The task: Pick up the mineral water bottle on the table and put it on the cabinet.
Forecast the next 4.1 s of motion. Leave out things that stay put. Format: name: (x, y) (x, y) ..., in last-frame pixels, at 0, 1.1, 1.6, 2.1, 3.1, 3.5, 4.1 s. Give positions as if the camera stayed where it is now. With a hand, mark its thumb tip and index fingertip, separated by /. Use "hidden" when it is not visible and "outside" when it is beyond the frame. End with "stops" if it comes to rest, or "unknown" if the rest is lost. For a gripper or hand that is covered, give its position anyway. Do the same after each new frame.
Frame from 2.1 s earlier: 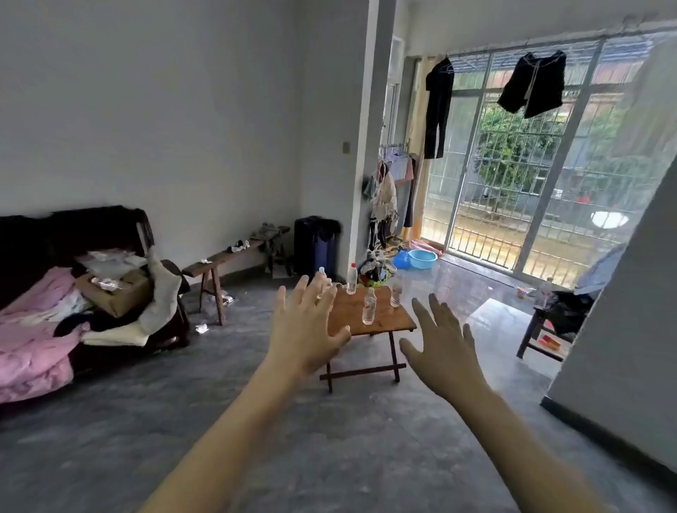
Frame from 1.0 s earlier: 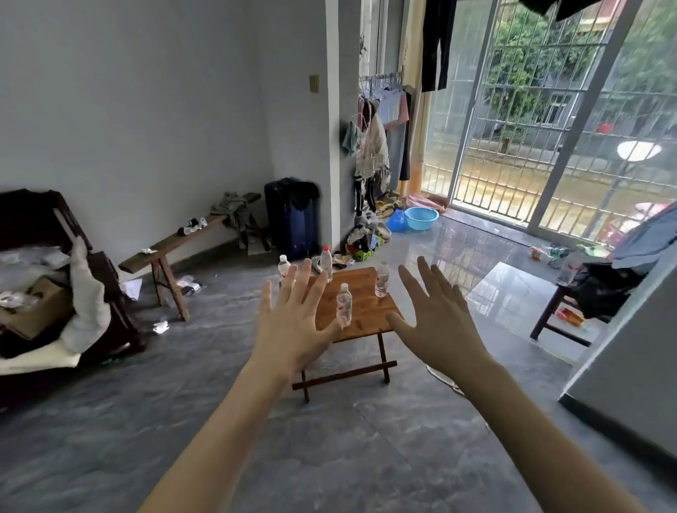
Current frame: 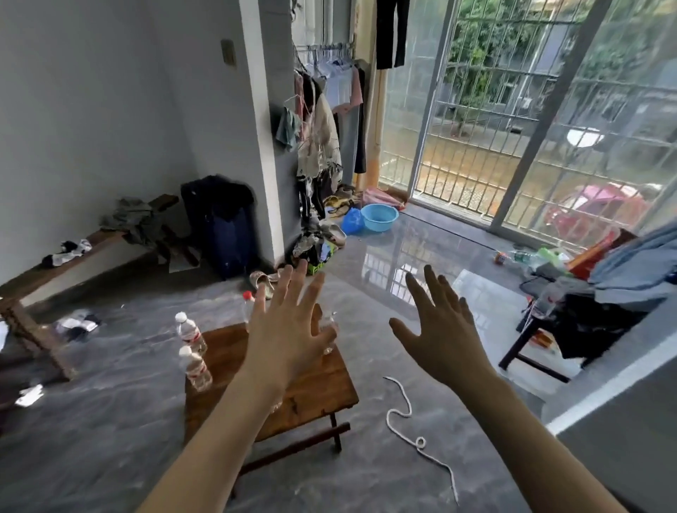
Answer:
white-capped water bottle with red label: (330, 332) (330, 332) (330, 332) (330, 332) (322, 326) (326, 286) (362, 171)
left hand: (338, 316)/(320, 264) (405, 249)/(382, 225) (356, 249)/(330, 237) (353, 286)/(327, 282) (333, 319)/(318, 314) (340, 282)/(321, 273) (377, 161)/(356, 148)
right hand: (391, 316)/(410, 269) (434, 234)/(430, 210) (396, 223)/(388, 205) (370, 267)/(357, 256) (337, 328)/(328, 324) (337, 294)/(334, 306) (368, 196)/(360, 210)

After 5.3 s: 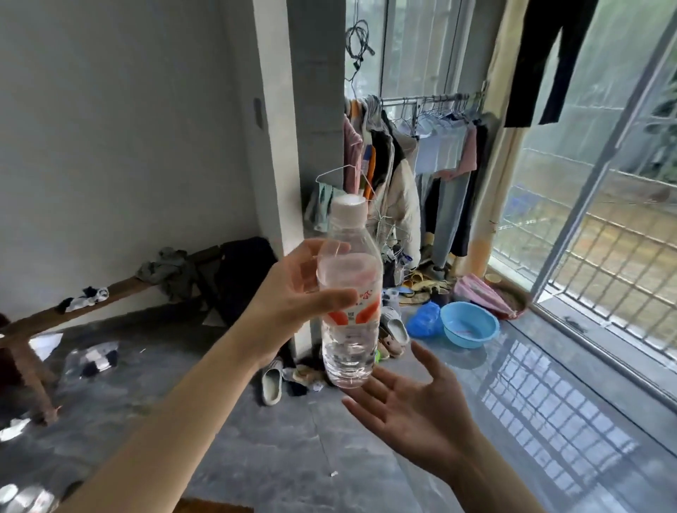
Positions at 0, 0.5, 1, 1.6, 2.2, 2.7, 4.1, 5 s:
white-capped water bottle with red label: (350, 296) (540, 335) hidden hidden hidden hidden hidden hidden
left hand: (363, 296)/(346, 250) (553, 342)/(557, 292) unknown
right hand: (400, 343)/(346, 366) (553, 405)/(487, 399) unknown

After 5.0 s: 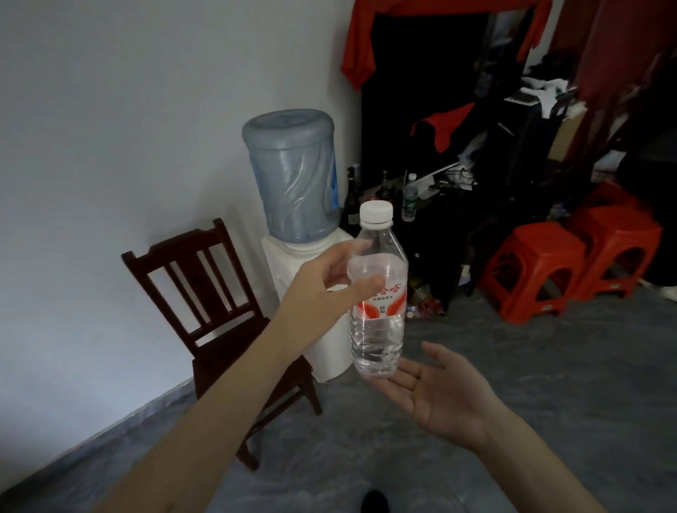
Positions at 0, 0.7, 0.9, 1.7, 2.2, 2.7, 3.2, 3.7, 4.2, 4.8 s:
white-capped water bottle with red label: (378, 293) (414, 187) (422, 177) (460, 149) (432, 148) (402, 168) (391, 189) (389, 200) stops
left hand: (381, 281)/(375, 243) (417, 185)/(411, 168) (425, 176)/(418, 162) (459, 153)/(450, 138) (432, 149)/(420, 145) (404, 171)/(391, 164) (395, 193)/(384, 185) (393, 204)/(382, 198) (386, 191)/(372, 181) (408, 193)/(382, 196)
right hand: (415, 342)/(372, 362) (427, 231)/(403, 248) (432, 219)/(411, 236) (460, 184)/(447, 203) (440, 177)/(432, 193) (412, 194)/(407, 207) (401, 207)/(392, 221) (395, 211)/(393, 225) (401, 186)/(405, 190) (403, 188)/(387, 188)

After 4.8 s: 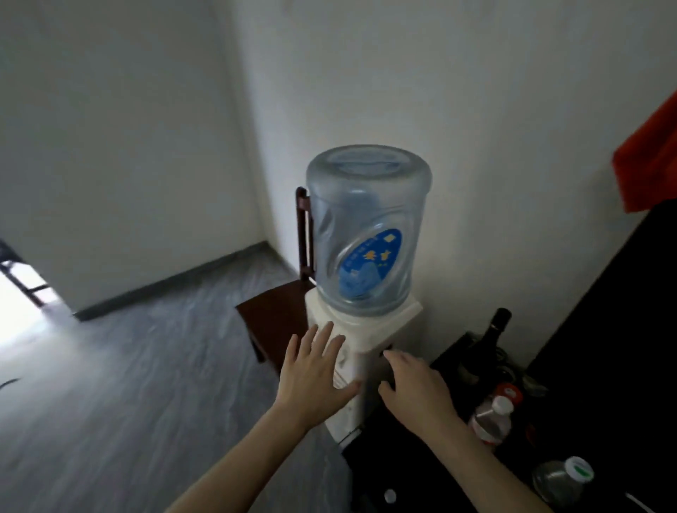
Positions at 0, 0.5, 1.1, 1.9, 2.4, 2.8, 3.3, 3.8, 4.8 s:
left hand: (357, 381)/(342, 335) (90, 485)/(45, 431) unknown
right hand: (382, 379)/(384, 352) (128, 462)/(138, 398) outside outside outside outside outside outside outside

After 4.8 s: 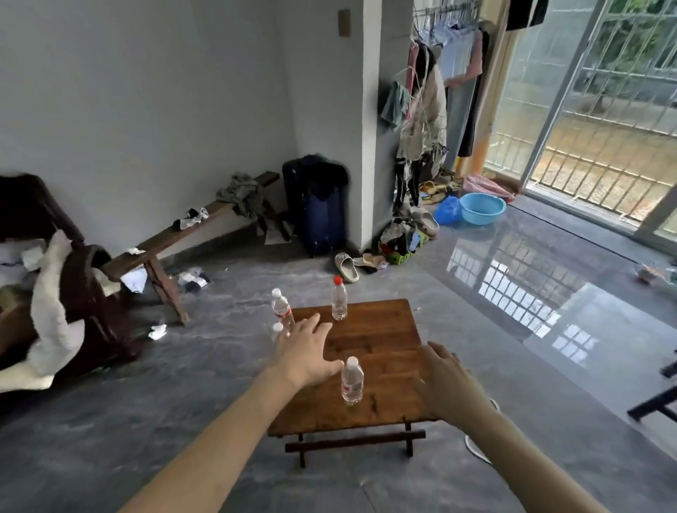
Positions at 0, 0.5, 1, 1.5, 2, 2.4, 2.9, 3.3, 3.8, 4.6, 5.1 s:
white-capped water bottle with red label: (352, 382) (352, 382) (352, 379) (354, 372) (371, 299) (444, 224) (558, 144) (537, 137) outside hidden hidden
left hand: (342, 359)/(328, 317) (350, 391)/(335, 353) (359, 395)/(346, 368) (363, 384)/(351, 356) (381, 314)/(365, 280) (466, 232)/(444, 188) (610, 131)/(557, 89) (586, 116)/(549, 74) outside unknown
right hand: (414, 375)/(414, 346) (388, 385)/(384, 372) (375, 403)/(369, 392) (369, 385)/(359, 394) (389, 331)/(369, 341) (447, 282)/(415, 291) (548, 239)/(497, 253) (529, 233)/(482, 247) outside/(620, 330) unknown

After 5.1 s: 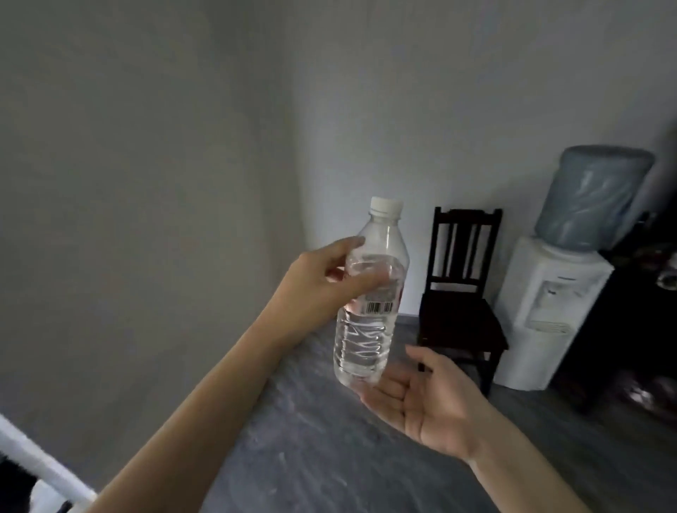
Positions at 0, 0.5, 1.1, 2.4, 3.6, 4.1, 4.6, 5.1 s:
white-capped water bottle with red label: (371, 294) (536, 319) outside outside outside outside outside outside
left hand: (387, 274)/(379, 247) (564, 303)/(569, 271) outside outside outside outside outside outside
right hand: (400, 350)/(357, 373) (549, 385)/(491, 396) outside outside outside outside outside outside

